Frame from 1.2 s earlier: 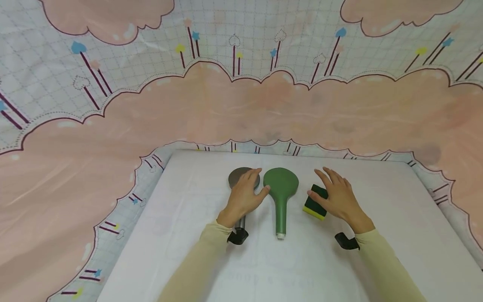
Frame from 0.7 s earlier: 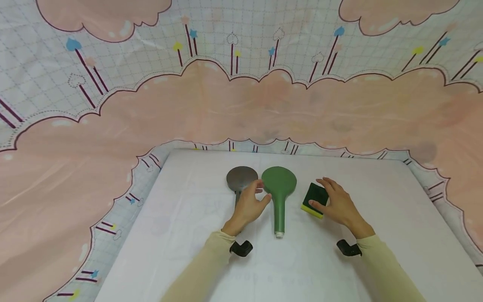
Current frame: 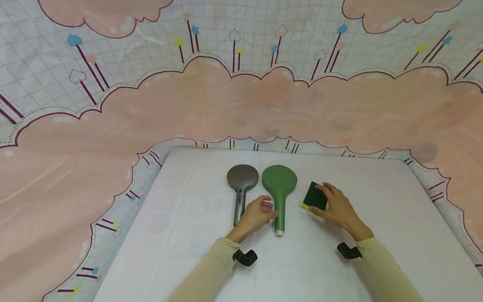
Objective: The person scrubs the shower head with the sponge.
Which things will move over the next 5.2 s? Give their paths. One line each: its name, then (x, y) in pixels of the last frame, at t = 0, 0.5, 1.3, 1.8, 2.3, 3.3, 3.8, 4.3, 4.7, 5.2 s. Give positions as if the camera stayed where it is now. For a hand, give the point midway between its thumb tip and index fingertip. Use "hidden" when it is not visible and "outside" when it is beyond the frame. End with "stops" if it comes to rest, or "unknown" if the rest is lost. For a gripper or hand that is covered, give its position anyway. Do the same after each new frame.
green shower head: (279, 190) (280, 190) (281, 189) (281, 189) (285, 183) (283, 164) (286, 160) stops
green and yellow sponge: (315, 198) (315, 198) (315, 198) (315, 198) (320, 192) (315, 173) (302, 176) (303, 172) (299, 176) (297, 177)
left hand: (270, 206) (274, 210) (277, 210) (277, 207) (278, 204) (275, 191) stops
right hand: (309, 197) (308, 197) (310, 200) (309, 200) (313, 194) (310, 181) (294, 185) (295, 181) (291, 184) (289, 186)

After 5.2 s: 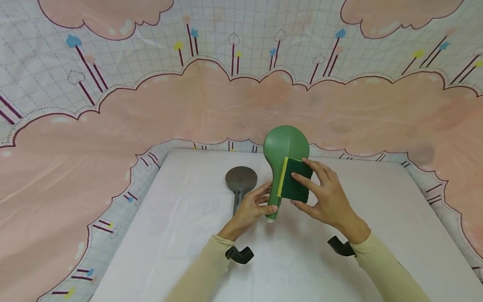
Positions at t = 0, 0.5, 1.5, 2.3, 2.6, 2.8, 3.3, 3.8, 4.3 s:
green and yellow sponge: (295, 180) (298, 169) (308, 166) (309, 167) (313, 163) (311, 167) (306, 168) (311, 160) (309, 160)
right hand: (287, 189) (290, 178) (300, 176) (300, 177) (305, 172) (303, 175) (299, 176) (304, 168) (303, 170)

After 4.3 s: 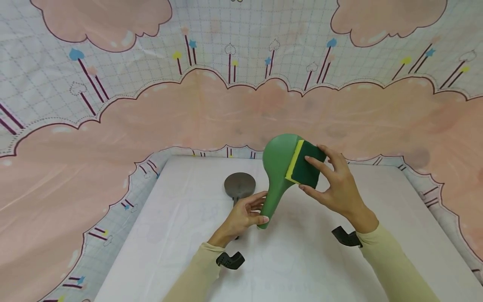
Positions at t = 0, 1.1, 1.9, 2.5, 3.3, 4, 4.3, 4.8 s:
green and yellow sponge: (305, 164) (305, 157) (300, 159) (305, 152) (296, 161) (302, 153) (302, 152) (294, 159)
right hand: (299, 173) (299, 165) (294, 169) (297, 162) (290, 170) (296, 162) (296, 161) (287, 169)

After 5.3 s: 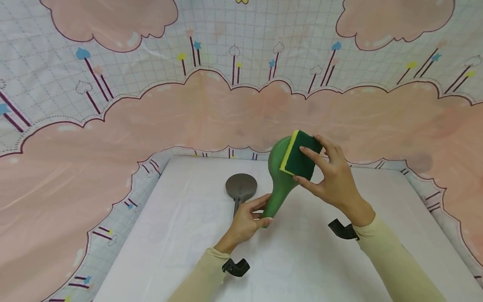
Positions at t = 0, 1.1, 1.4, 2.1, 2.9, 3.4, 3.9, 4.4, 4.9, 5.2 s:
green and yellow sponge: (300, 154) (297, 152) (294, 156) (288, 164) (291, 167) (291, 170) (298, 168) (296, 170) (304, 166) (310, 164)
left hand: (267, 207) (267, 206) (266, 204) (266, 199) (267, 196) stops
right hand: (293, 164) (289, 161) (287, 166) (280, 172) (285, 176) (284, 179) (291, 176) (289, 178) (298, 173) (302, 171)

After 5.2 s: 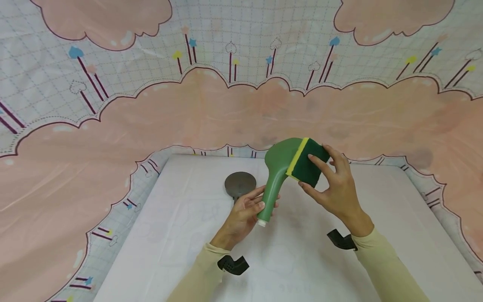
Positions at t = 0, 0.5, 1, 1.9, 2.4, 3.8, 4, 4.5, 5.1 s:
green and yellow sponge: (308, 162) (305, 165) (303, 166) (298, 169) (300, 168) (305, 162) (307, 162) (311, 158) (306, 166)
left hand: (265, 193) (266, 193) (265, 191) (263, 192) (263, 191) (267, 201) (267, 202) (266, 204) (264, 201)
right hand: (300, 170) (298, 172) (296, 174) (291, 178) (293, 176) (298, 172) (301, 171) (304, 167) (299, 176)

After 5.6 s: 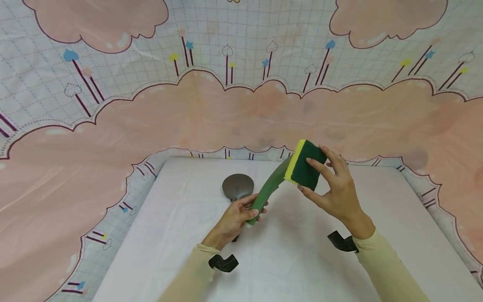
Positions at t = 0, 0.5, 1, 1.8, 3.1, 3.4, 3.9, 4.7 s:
green shower head: (281, 174) (281, 173) (281, 173) (283, 172) (284, 179) (285, 182) (289, 185) (286, 183)
left hand: (257, 203) (254, 201) (253, 199) (251, 199) (256, 203) (260, 209) (266, 217) (263, 215)

